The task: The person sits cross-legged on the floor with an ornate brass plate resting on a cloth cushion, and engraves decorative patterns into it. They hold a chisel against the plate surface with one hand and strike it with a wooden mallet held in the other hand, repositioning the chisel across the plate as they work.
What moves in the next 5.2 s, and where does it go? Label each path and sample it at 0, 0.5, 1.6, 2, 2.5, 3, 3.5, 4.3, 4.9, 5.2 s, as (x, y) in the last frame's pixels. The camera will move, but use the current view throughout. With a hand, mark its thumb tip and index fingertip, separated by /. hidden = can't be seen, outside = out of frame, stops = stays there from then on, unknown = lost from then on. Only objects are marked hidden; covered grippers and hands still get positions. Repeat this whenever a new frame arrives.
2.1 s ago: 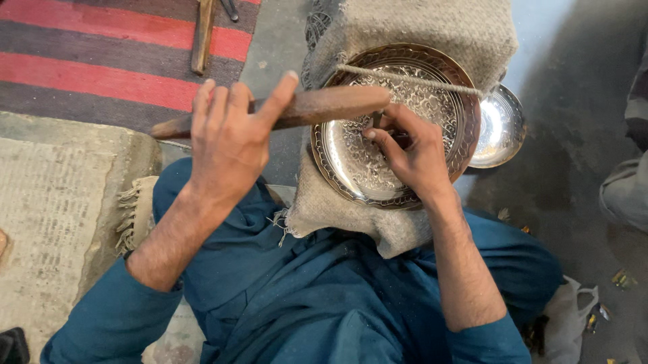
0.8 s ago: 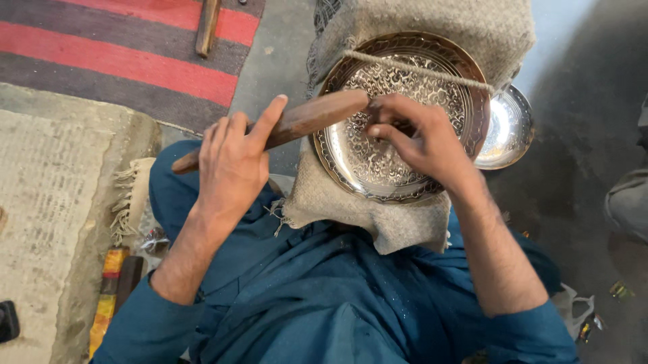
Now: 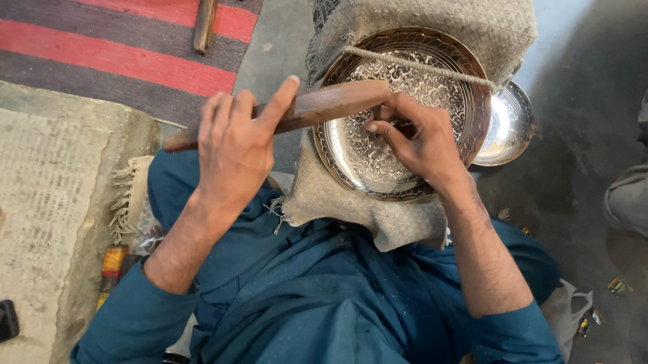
wooden mallet stick: (280, 115) (292, 99) (284, 120) (280, 114) (288, 145) (282, 146) (281, 126) (281, 124) (283, 132) (291, 141)
left hand: (268, 127)/(292, 77) (274, 132)/(291, 77) (268, 136)/(287, 80) (267, 150)/(271, 94) (288, 172)/(277, 118) (273, 169)/(277, 116) (282, 156)/(276, 101) (277, 152)/(280, 97) (277, 151)/(282, 97) (282, 153)/(282, 98)
right hand: (371, 127)/(376, 112) (371, 128)/(379, 108) (370, 129)/(374, 104) (371, 130)/(374, 115) (375, 135)/(362, 109) (371, 134)/(364, 117) (371, 132)/(374, 119) (372, 129)/(372, 111) stops

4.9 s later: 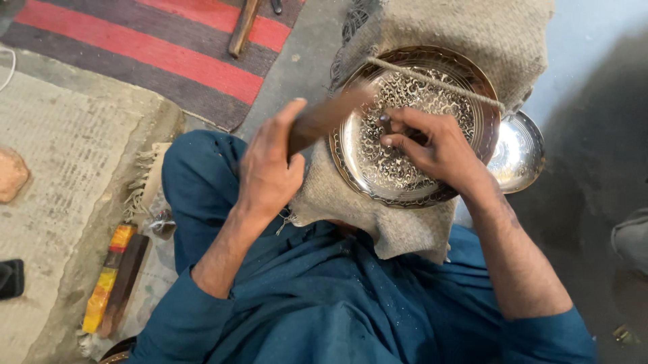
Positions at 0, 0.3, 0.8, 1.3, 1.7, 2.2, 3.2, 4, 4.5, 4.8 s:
wooden mallet stick: (302, 131) (308, 140) (301, 129) (240, 206) (236, 315) (254, 270) (269, 261) (201, 199) (297, 130) (295, 114)
small metal chisel: (386, 127) (388, 129) (385, 129) (429, 128) (434, 120) (526, 141) (545, 170) (402, 122) (402, 124) (399, 128)
left hand: (293, 152)/(305, 101) (297, 154)/(304, 102) (288, 144)/(305, 97) (238, 224)/(239, 190) (242, 292)/(252, 274) (350, 180)/(331, 168) (285, 250)/(275, 243) (222, 227)/(218, 190) (296, 162)/(305, 117) (293, 132)/(324, 84)
right hand: (385, 142)/(385, 126) (386, 143)/(387, 124) (385, 142)/(383, 120) (426, 127)/(432, 120) (432, 101)/(440, 103) (532, 130)/(526, 119) (538, 177)/(536, 170) (395, 136)/(399, 111) (393, 136)/(400, 111) (390, 138)/(398, 116)

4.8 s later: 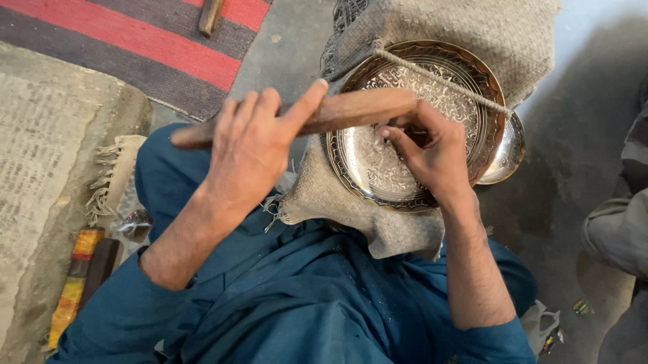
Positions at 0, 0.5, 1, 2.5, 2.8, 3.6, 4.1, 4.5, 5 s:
wooden mallet stick: (296, 118) (276, 116) (303, 102) (299, 102) (306, 98) (301, 137) (287, 132) (301, 120) (309, 116)
left hand: (282, 128)/(318, 76) (266, 125)/(297, 77) (278, 118)/(310, 64) (278, 110)/(312, 61) (277, 112)/(310, 58) (286, 164)/(293, 104) (263, 148)/(285, 96) (282, 148)/(288, 88) (279, 136)/(296, 83)
right hand: (383, 133)/(392, 110) (382, 128)/(391, 102) (381, 128)/(394, 104) (380, 128)/(393, 111) (380, 129)/(392, 108) (377, 141)/(379, 125) (377, 137)/(379, 117) (377, 137)/(385, 111) (377, 136)/(382, 111)

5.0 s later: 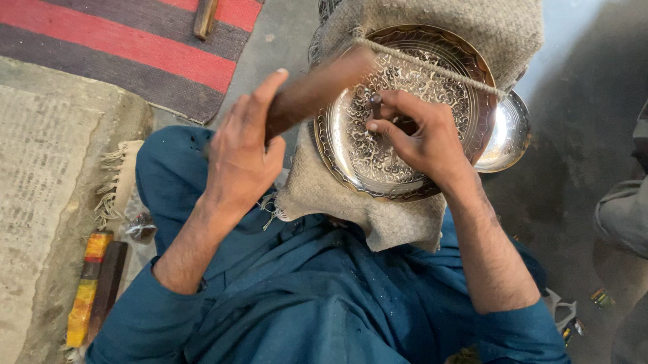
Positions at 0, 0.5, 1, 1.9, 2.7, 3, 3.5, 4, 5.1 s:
wooden mallet stick: (287, 107) (289, 118) (286, 112) (279, 115) (292, 138) (280, 138) (282, 120) (293, 127) (292, 125)
left hand: (271, 132)/(282, 77) (270, 129)/(291, 78) (274, 133)/(283, 77) (264, 140)/(275, 83) (276, 158)/(290, 106) (266, 158)/(279, 105) (281, 151)/(278, 90) (277, 140)/(293, 89) (279, 142)/(289, 89)

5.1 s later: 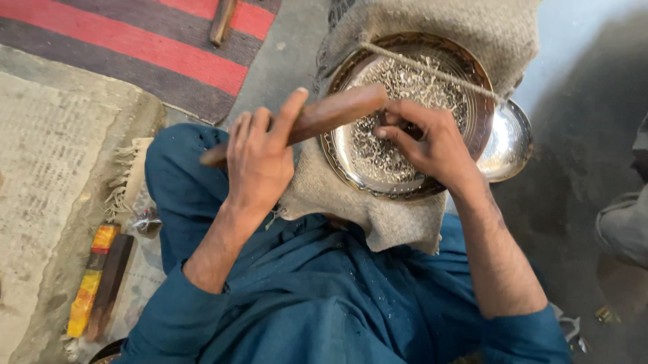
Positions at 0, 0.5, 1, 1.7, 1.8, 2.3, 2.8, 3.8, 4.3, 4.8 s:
wooden mallet stick: (298, 124) (283, 111) (277, 234) (290, 245) (290, 245) (290, 245) (285, 245) (292, 89) (290, 89) (303, 88)
small metal chisel: (382, 119) (380, 120) (501, 93) (511, 113) (509, 114) (566, 122) (397, 115) (385, 118) (390, 111) (390, 111)
left hand: (285, 142)/(296, 90) (279, 144)/(300, 94) (284, 258)/(282, 218) (336, 153)/(319, 149) (333, 144)/(318, 142) (313, 95)/(313, 86) (303, 254)/(295, 227) (271, 115)/(303, 66) (279, 124)/(290, 60) (277, 113)/(302, 55)
right hand: (378, 134)/(379, 111) (379, 133)/(380, 106) (482, 104)/(493, 90) (497, 125)/(507, 104) (496, 127)/(507, 107) (546, 127)/(564, 122) (391, 130)/(397, 108) (380, 129)/(385, 102) (381, 123)/(393, 97) (379, 123)/(391, 99)

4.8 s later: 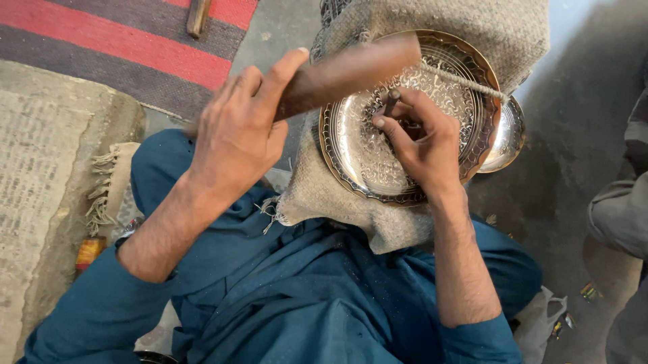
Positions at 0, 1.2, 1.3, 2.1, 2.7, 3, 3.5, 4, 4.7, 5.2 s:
wooden mallet stick: (302, 93) (283, 99) (284, 102) (287, 131) (272, 128) (282, 121) (287, 118) (296, 106) (289, 117) (281, 120)
left hand: (272, 116)/(298, 56) (271, 109)/(301, 53) (270, 105)/(305, 54) (280, 157)/(288, 97) (260, 146)/(275, 94) (272, 149)/(277, 88) (269, 125)/(298, 73) (278, 125)/(293, 70) (276, 126)/(302, 75) (265, 128)/(291, 80)
right hand: (378, 121)/(390, 96) (378, 122)/(388, 98) (379, 123)/(387, 98) (377, 134)/(380, 105) (376, 126)/(380, 100) (374, 127)/(383, 98) (374, 128)/(380, 102) (375, 125)/(381, 106) (374, 128)/(384, 107) (375, 131)/(381, 107)

